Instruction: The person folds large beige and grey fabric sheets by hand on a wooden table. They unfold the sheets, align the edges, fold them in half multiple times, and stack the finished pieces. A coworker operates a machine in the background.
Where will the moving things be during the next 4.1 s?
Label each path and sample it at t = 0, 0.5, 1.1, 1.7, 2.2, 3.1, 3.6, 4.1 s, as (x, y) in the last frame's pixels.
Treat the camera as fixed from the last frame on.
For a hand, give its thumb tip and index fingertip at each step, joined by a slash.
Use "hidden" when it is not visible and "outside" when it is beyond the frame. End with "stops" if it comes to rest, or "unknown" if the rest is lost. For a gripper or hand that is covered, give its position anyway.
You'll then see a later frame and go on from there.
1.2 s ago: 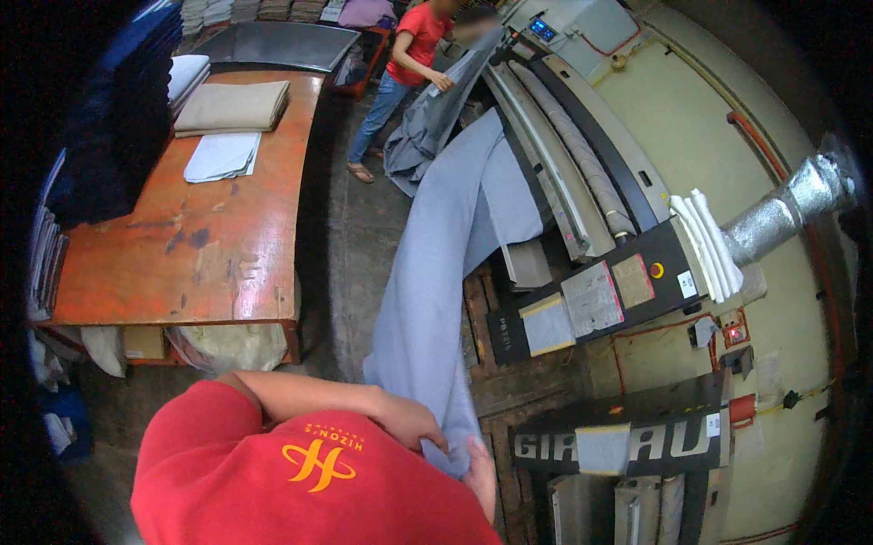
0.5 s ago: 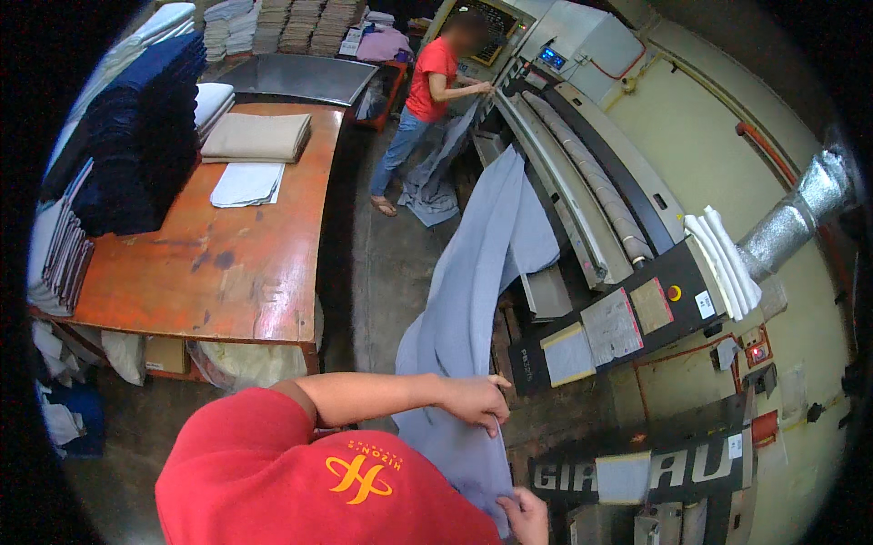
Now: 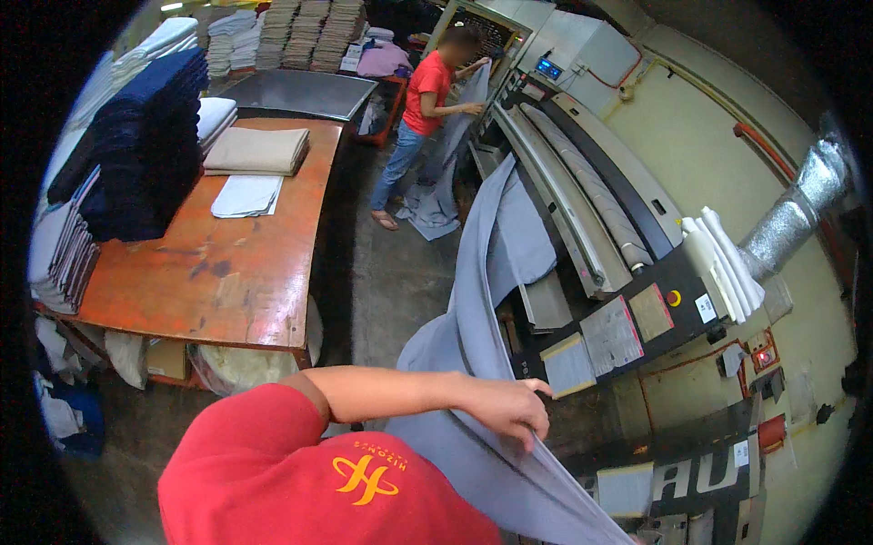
large grey fabric sheet: (471, 341) (467, 312) (453, 323) (466, 334) (493, 311) (472, 335) (481, 356) (476, 337)
left hand: (528, 442)/(535, 435) (517, 373)/(517, 369) (438, 371)/(436, 367) (496, 407)/(497, 406) (522, 381)/(522, 372) (511, 345)/(515, 343) (505, 332)/(502, 323) (540, 412)/(546, 408)
right hand: (631, 543)/(628, 541) (607, 491)/(616, 477) (461, 383)/(458, 368) (496, 416)/(501, 405) (537, 437)/(542, 433) (510, 396)/(520, 387) (607, 436)/(613, 436) (553, 439)/(564, 426)

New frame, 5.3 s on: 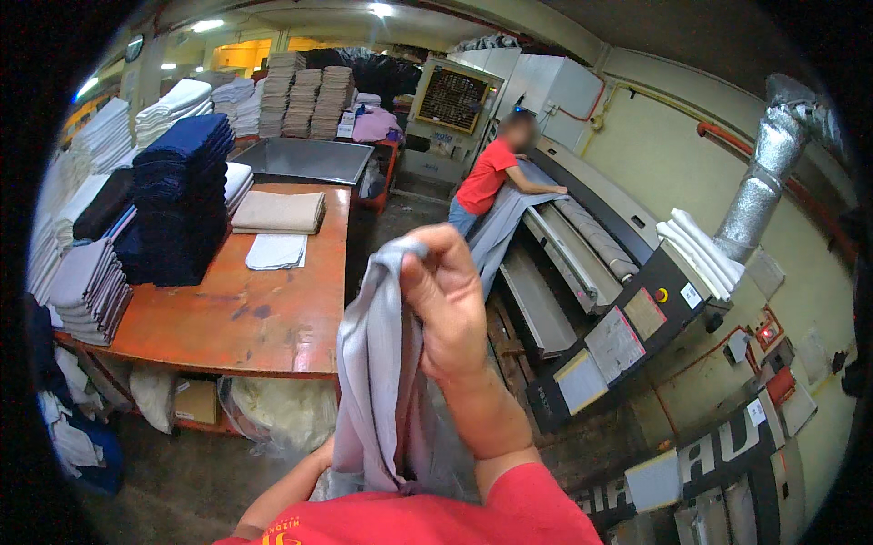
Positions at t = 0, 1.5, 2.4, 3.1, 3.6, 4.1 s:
large grey fabric sheet: (379, 395) (284, 467) (325, 469) (332, 463) (338, 471) (306, 420)
left hand: (369, 445)/(377, 440) (244, 494)/(235, 475) (297, 458)/(296, 453) (286, 432)/(287, 435) (333, 429)/(338, 427) (296, 305)/(293, 301)
right hand: (408, 264)/(406, 254) (270, 400)/(266, 394) (343, 452)/(337, 433) (329, 442)/(331, 436) (339, 429)/(343, 421) (343, 426)/(345, 422)

